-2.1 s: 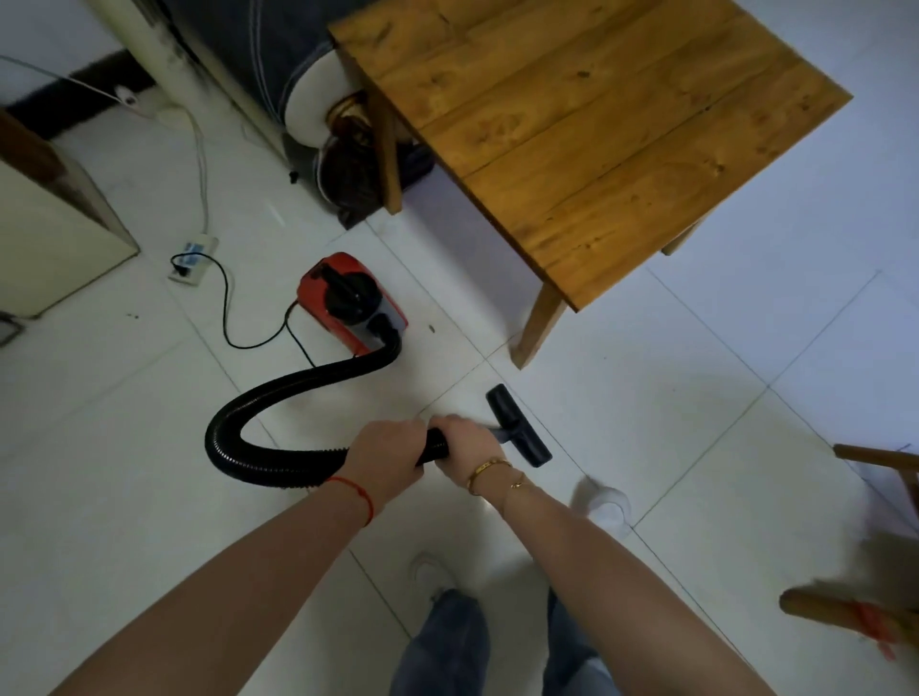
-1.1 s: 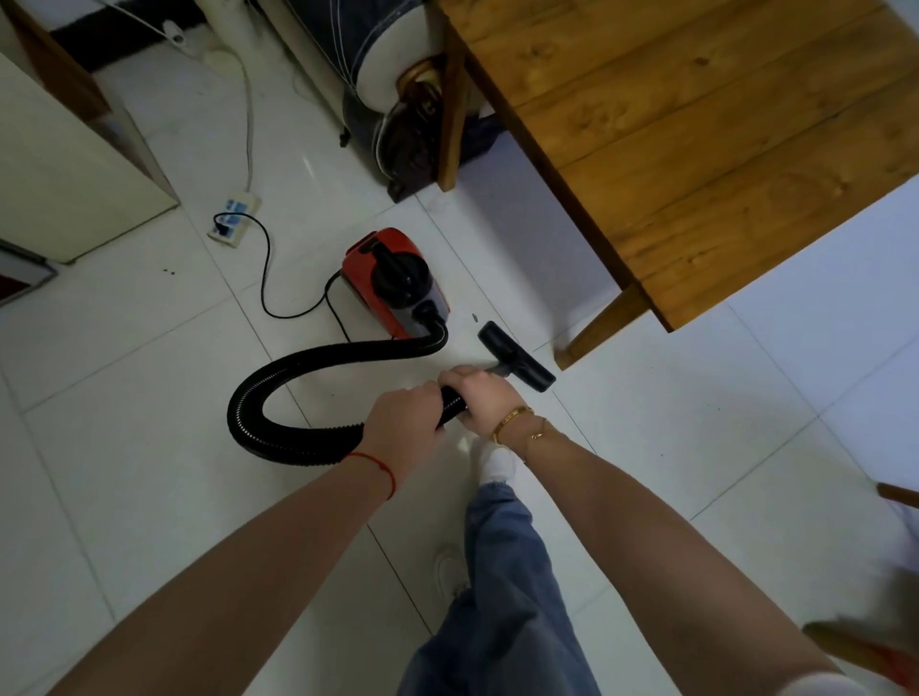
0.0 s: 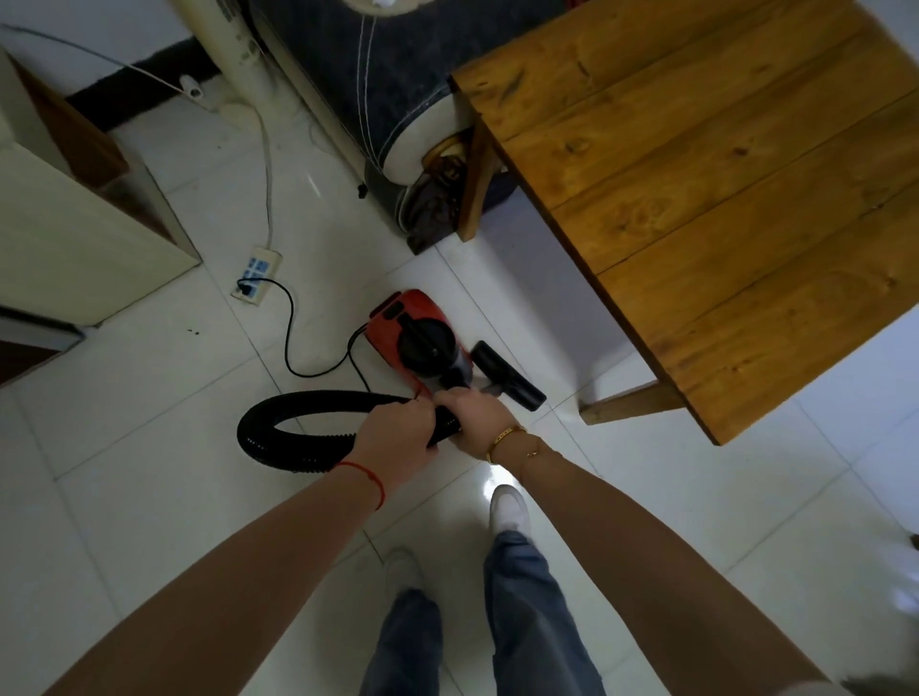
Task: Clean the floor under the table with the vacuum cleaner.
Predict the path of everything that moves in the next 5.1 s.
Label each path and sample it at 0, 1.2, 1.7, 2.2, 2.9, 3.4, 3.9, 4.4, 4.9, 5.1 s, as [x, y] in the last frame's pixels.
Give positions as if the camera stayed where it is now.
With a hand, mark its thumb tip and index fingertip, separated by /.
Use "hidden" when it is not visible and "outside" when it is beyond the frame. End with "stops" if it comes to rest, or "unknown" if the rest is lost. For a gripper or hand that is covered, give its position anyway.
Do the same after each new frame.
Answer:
black vacuum hose with wand and nozzle: [258, 431] [365, 299] [365, 297] [332, 308] [296, 316] [320, 319] [384, 367] [488, 455] [516, 473] [491, 474]
left hand: [433, 428]/[426, 409] [527, 302]/[520, 296] [527, 301]/[519, 293] [491, 333]/[484, 318] [419, 380]/[430, 363] [431, 418]/[450, 403] [539, 499]/[550, 481] [686, 545]/[691, 526] [715, 550]/[715, 530] [690, 556]/[691, 537]
right hand: [452, 424]/[437, 410] [541, 314]/[533, 304] [537, 316]/[530, 302] [504, 337]/[497, 329] [443, 398]/[446, 379] [452, 441]/[462, 421] [545, 513]/[553, 495] [685, 558]/[683, 536] [715, 560]/[708, 541] [683, 566]/[678, 543]

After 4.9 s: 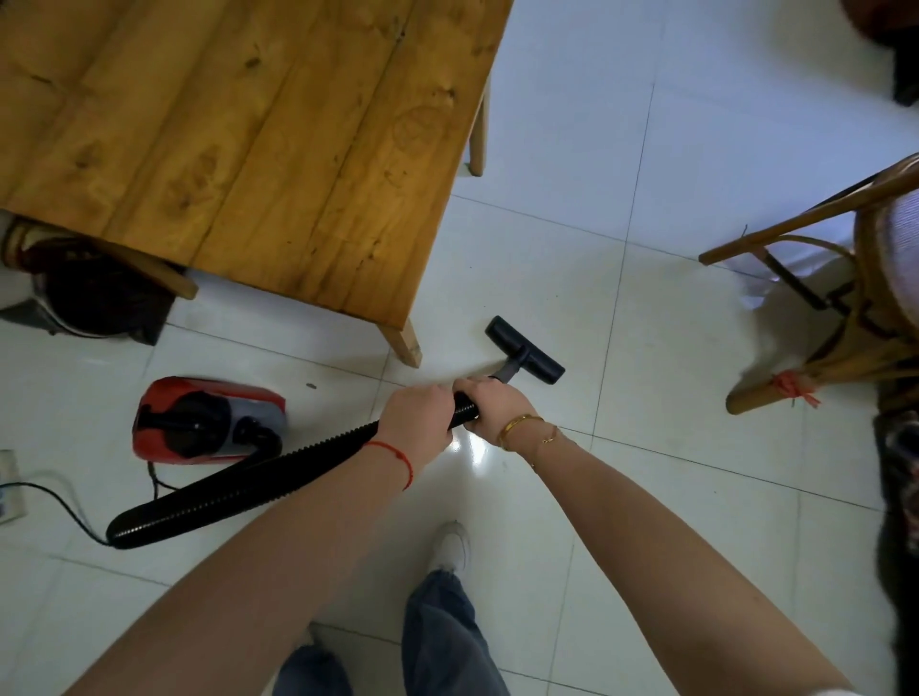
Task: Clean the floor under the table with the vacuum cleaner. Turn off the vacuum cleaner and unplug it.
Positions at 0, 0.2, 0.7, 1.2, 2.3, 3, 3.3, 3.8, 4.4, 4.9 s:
black vacuum hose with wand and nozzle: [194, 505] [156, 531] outside [51, 471] [49, 334] outside [11, 275] [32, 242] [6, 266] outside
left hand: [447, 412]/[442, 394] [420, 438]/[417, 420] [233, 494]/[241, 473] outside outside/[12, 430] [88, 453]/[91, 433] [102, 458]/[93, 430] [112, 450]/[109, 424] [127, 448]/[125, 421] [133, 433]/[137, 413]
right hand: [472, 415]/[462, 403] [444, 444]/[433, 427] [294, 502]/[292, 484] [189, 511]/[188, 494] [160, 460]/[168, 433] [93, 448]/[137, 408] [122, 471]/[164, 415] [148, 451]/[196, 408] [166, 427]/[186, 401] [170, 420]/[176, 404]

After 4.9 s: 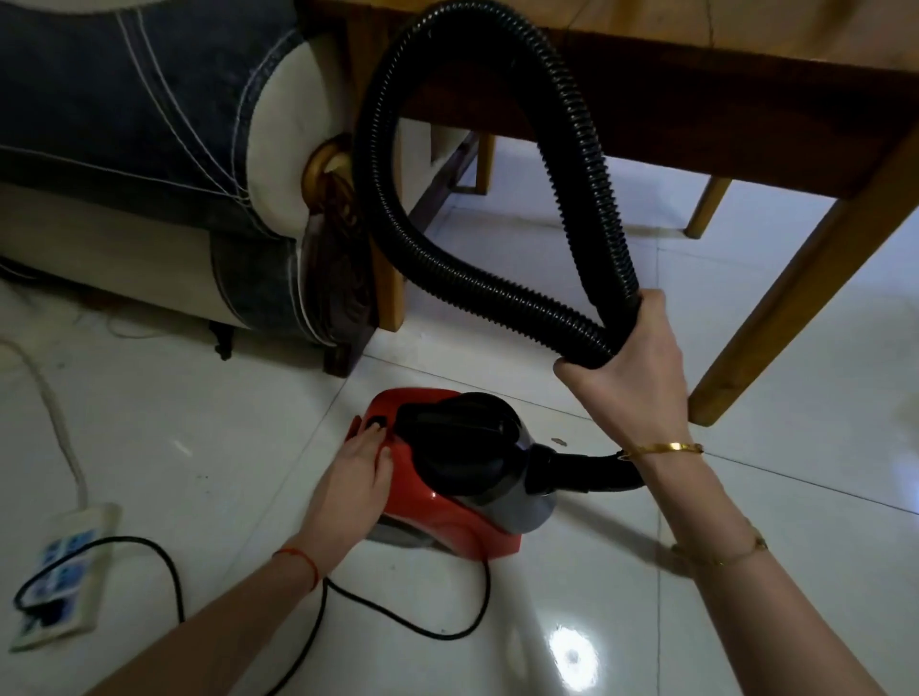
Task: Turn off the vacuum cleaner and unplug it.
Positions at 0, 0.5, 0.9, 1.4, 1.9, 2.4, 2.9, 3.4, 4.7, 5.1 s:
red canister vacuum cleaner: [452, 466] [452, 466] [452, 466] [451, 476] [403, 455] [263, 410] [278, 410] [283, 406] [273, 398] [273, 398]
black vacuum hose with wand and nozzle: [471, 29] [464, 47] [469, 46] [472, 37] outside outside outside outside outside outside
left hand: [384, 449]/[383, 424] [370, 444]/[381, 420] [382, 434]/[395, 418] [454, 428]/[454, 409] [391, 392]/[389, 380] [223, 332]/[218, 315] [231, 348]/[233, 327] [248, 344]/[239, 326] [43, 492]/[20, 458] outside
right hand: [564, 359]/[610, 310] [554, 350]/[599, 300] [561, 355]/[607, 302] [567, 351]/[608, 300] [506, 269]/[545, 208] [286, 159]/[335, 101] [272, 177]/[319, 109] [256, 206]/[333, 101] [89, 411]/[91, 360] [20, 557]/[50, 529]

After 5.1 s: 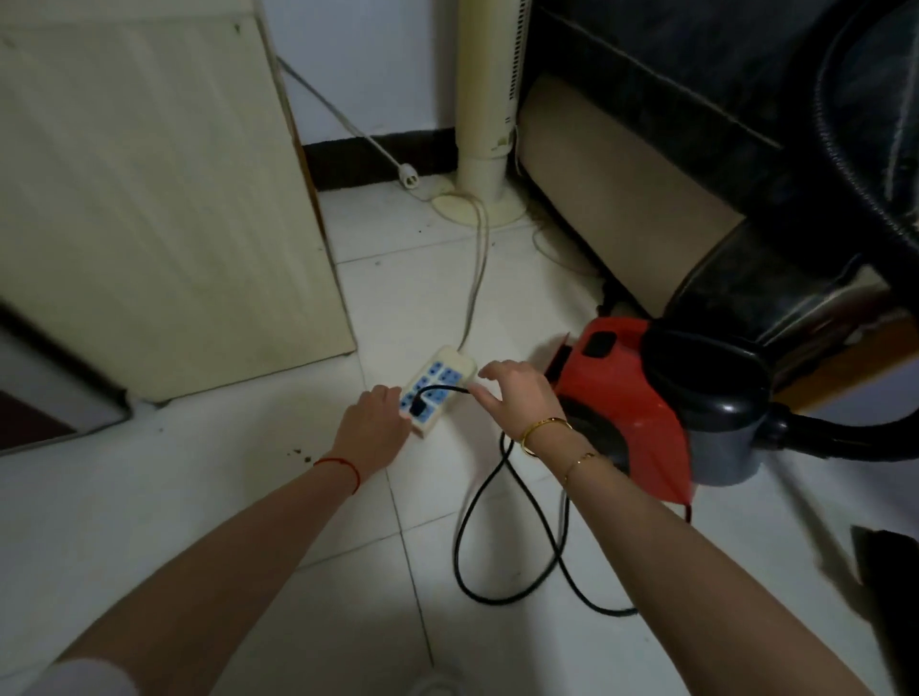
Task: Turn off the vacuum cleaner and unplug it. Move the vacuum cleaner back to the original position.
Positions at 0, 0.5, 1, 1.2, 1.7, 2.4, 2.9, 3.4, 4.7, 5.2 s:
red canister vacuum cleaner: [663, 409] [663, 409] [663, 409] [663, 409] [663, 409] [663, 409] [663, 409] [657, 417] [641, 420] [656, 421]
black vacuum hose with wand and nozzle: [840, 144] [840, 144] [840, 144] [840, 144] [840, 144] [840, 144] [840, 144] [840, 144] outside outside
black power plug with cord: [418, 405] [415, 406] [414, 407] [415, 407] [419, 386] [560, 280] [763, 264] hidden hidden outside
left hand: [406, 413]/[397, 389] [423, 417]/[409, 395] [421, 422]/[408, 402] [421, 420]/[408, 397] [419, 420]/[403, 396] [596, 379]/[581, 373] [663, 329]/[671, 326] [725, 345]/[745, 335] [723, 364]/[719, 339] [795, 306]/[782, 278]
right hand: [469, 383]/[481, 375] [422, 386]/[431, 385] [414, 394]/[430, 402] [418, 398]/[430, 399] [419, 369]/[435, 384] [567, 301]/[564, 321] [767, 297]/[801, 292] outside outside outside

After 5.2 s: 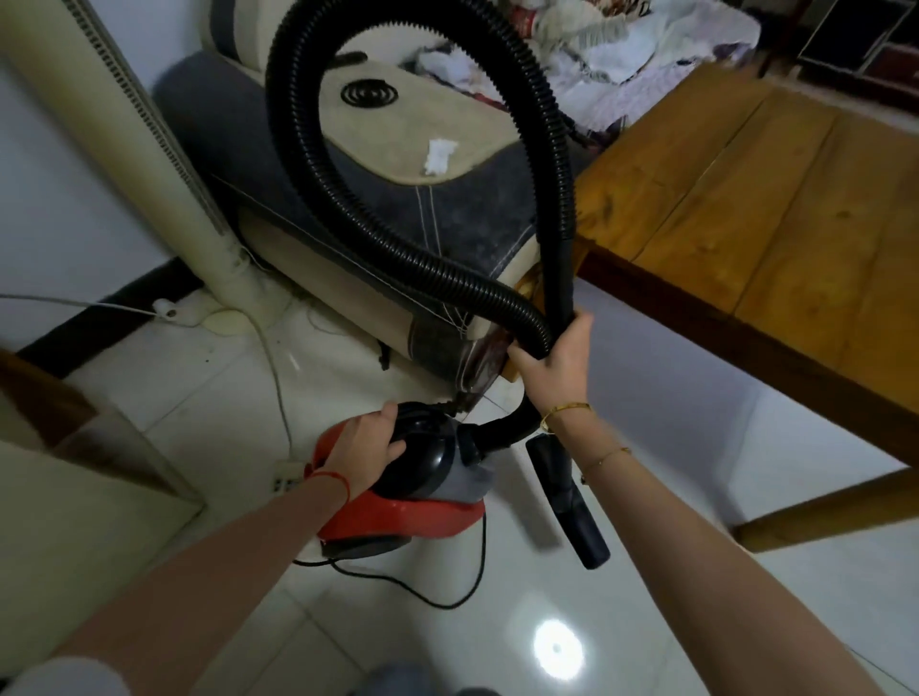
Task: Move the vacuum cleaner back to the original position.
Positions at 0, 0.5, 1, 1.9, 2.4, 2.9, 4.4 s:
red canister vacuum cleaner: [402, 476] [325, 562] outside outside hidden hidden hidden
black power plug with cord: [457, 406] [428, 397] hidden hidden hidden hidden hidden
left hand: [401, 437]/[393, 420] [242, 510]/[246, 432] unknown
right hand: [509, 346]/[551, 315] outside unknown

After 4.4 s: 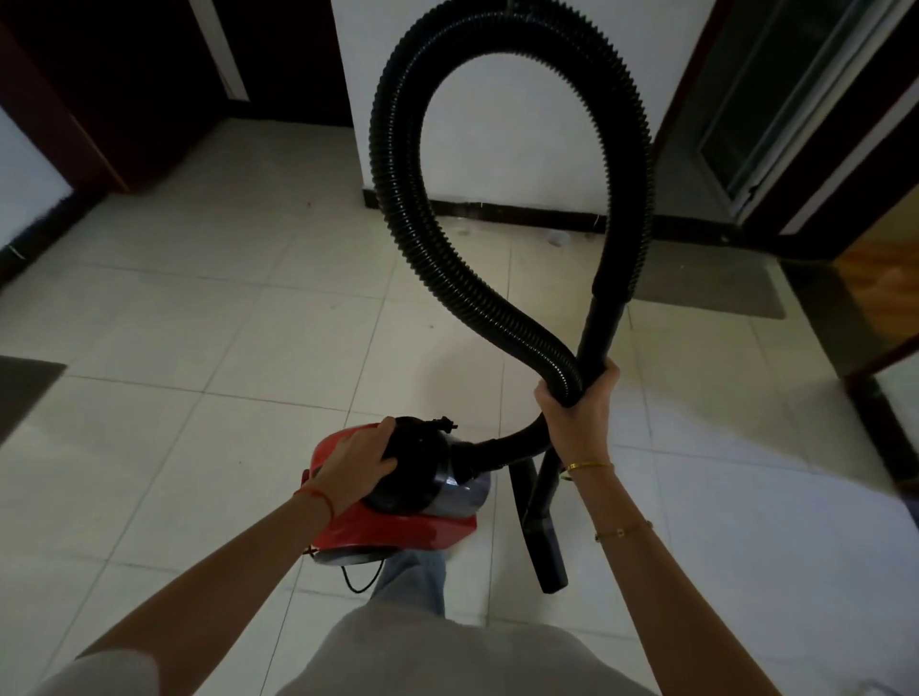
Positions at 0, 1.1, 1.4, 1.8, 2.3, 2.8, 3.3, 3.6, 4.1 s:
red canister vacuum cleaner: [401, 485] [399, 170] [403, 133] [408, 108] [425, 136] [433, 183] [435, 199] stops
black vacuum hose with wand and nozzle: [510, 27] outside outside outside [459, 6] [462, 76] [421, 113] [424, 109] [459, 98]
black power plug with cord: [445, 425] [426, 149] [428, 114] [433, 96] hidden hidden hidden hidden hidden
left hand: [394, 454]/[391, 419] [399, 158]/[397, 146] [404, 123]/[403, 113] [411, 100]/[412, 93] [427, 132]/[428, 126] [435, 181]/[436, 174] [436, 196]/[437, 192] [439, 196]/[440, 192] [436, 194]/[437, 185]
right hand: [539, 388]/[585, 355] [472, 93]/[494, 80] [466, 71]/[487, 59] [467, 59]/[486, 48] [469, 98]/[484, 92] [469, 158]/[482, 148] [464, 169]/[480, 161] stops

